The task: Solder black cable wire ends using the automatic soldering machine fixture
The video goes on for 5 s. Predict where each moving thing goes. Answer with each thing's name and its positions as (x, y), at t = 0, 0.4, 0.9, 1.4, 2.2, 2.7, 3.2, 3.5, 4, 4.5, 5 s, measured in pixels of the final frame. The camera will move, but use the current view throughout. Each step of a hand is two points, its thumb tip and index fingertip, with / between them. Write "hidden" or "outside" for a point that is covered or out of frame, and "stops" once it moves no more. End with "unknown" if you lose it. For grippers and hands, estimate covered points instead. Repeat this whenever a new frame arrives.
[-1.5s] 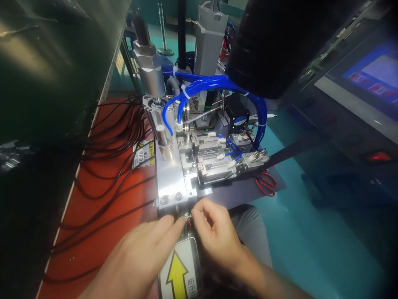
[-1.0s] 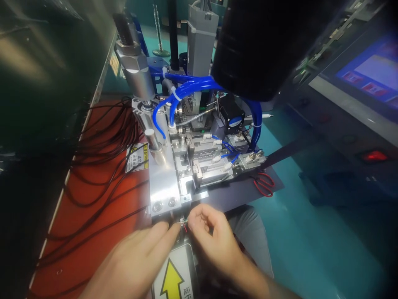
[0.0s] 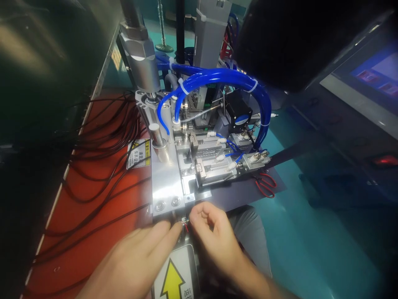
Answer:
left hand: (149, 255)/(178, 228) (156, 257)/(177, 228) (156, 252)/(179, 226) (153, 253)/(176, 228) (153, 249)/(176, 226) (154, 246)/(179, 223) (154, 245)/(178, 226) (151, 244)/(174, 225) (154, 242)/(177, 224) (159, 241)/(178, 223) (158, 242)/(178, 223)
right hand: (189, 215)/(191, 224) (187, 211)/(191, 223) (184, 209)/(189, 220) (189, 214)/(189, 225) (195, 211)/(194, 221) (194, 226)/(192, 237) (191, 219)/(194, 227) (190, 215)/(193, 225) (189, 215)/(194, 224) (194, 207)/(193, 223) (195, 210)/(192, 221)

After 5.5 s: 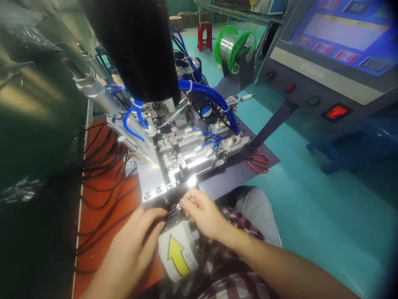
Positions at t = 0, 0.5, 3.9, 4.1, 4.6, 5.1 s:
black cable with stripped wire ends: hidden hidden outside (105, 293) (177, 230) (175, 230)
left hand: (162, 223)/(166, 217) (137, 238)/(158, 221) unknown

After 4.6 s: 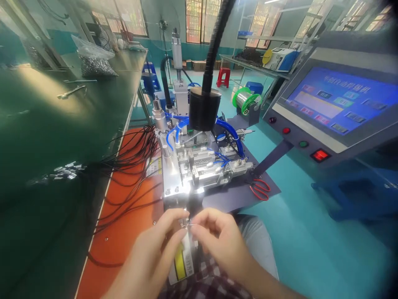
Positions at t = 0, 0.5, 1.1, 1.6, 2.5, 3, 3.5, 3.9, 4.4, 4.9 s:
left hand: (183, 233)/(185, 218) (183, 229)/(188, 222) (178, 225)/(180, 214) (182, 228)/(178, 218) (180, 219)/(179, 235) (178, 219)/(179, 229) (177, 220)/(178, 230) (179, 224)/(179, 231) (182, 225)/(180, 239) (178, 223)/(176, 238)
right hand: (192, 228)/(193, 233) (190, 226)/(187, 226) (184, 213)/(187, 226) (188, 229)/(187, 241) (184, 222)/(182, 226) (175, 221)/(184, 226) (179, 225)/(184, 228) (183, 224)/(186, 226) (181, 226)/(187, 229) (183, 228)/(186, 232)

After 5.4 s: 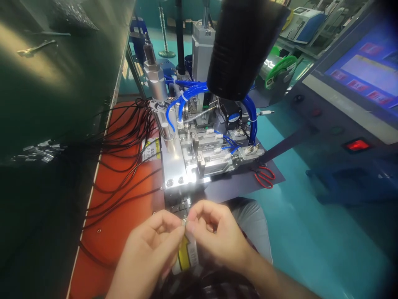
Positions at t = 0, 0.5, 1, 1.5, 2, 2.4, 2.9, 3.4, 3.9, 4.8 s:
black cable with stripped wire ends: (185, 223) (184, 224) (183, 224) (191, 228) (193, 230) (186, 225) (187, 224) (188, 226) (185, 221) (182, 222)
left hand: (185, 222)/(180, 236) (182, 220)/(178, 239) (181, 219)/(180, 232) (198, 238)/(190, 243) (199, 237)/(191, 241) (192, 221)/(183, 234) (190, 220)/(180, 230) (190, 221)/(182, 234) (186, 216)/(177, 228) (187, 216)/(179, 226)
right hand: (185, 226)/(188, 227) (186, 228)/(190, 229) (184, 226)/(189, 229) (199, 233)/(200, 238) (197, 223)/(201, 229) (189, 227)/(191, 226) (190, 221)/(192, 223) (191, 222)/(193, 225) (189, 216)/(189, 220) (183, 223)/(187, 225)

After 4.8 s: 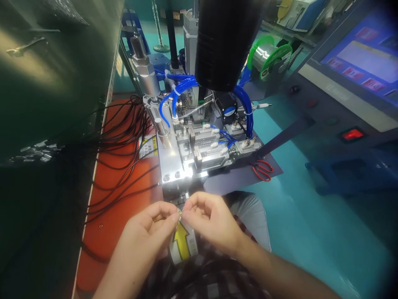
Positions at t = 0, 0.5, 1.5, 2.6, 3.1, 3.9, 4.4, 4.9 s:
black cable with stripped wire ends: (180, 215) (182, 213) (183, 210) (188, 198) stops
left hand: (184, 209)/(177, 219) (184, 214)/(178, 220) (181, 203)/(179, 219) (173, 210)/(185, 202) (167, 216)/(185, 197) stops
right hand: (181, 216)/(184, 218) (180, 216)/(187, 217) (184, 211)/(188, 215) (193, 195)/(196, 199) (192, 193)/(194, 197) (192, 194)/(195, 198) (194, 195)/(195, 199) (191, 193)/(193, 197)

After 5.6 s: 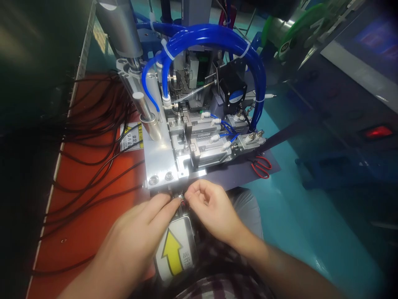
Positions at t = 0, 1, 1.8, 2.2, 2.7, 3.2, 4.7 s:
left hand: (155, 226)/(179, 201) (156, 225)/(179, 201) (156, 221)/(179, 201) (155, 222)/(178, 200) (156, 221)/(178, 200) (153, 226)/(178, 201) (160, 218)/(177, 204)

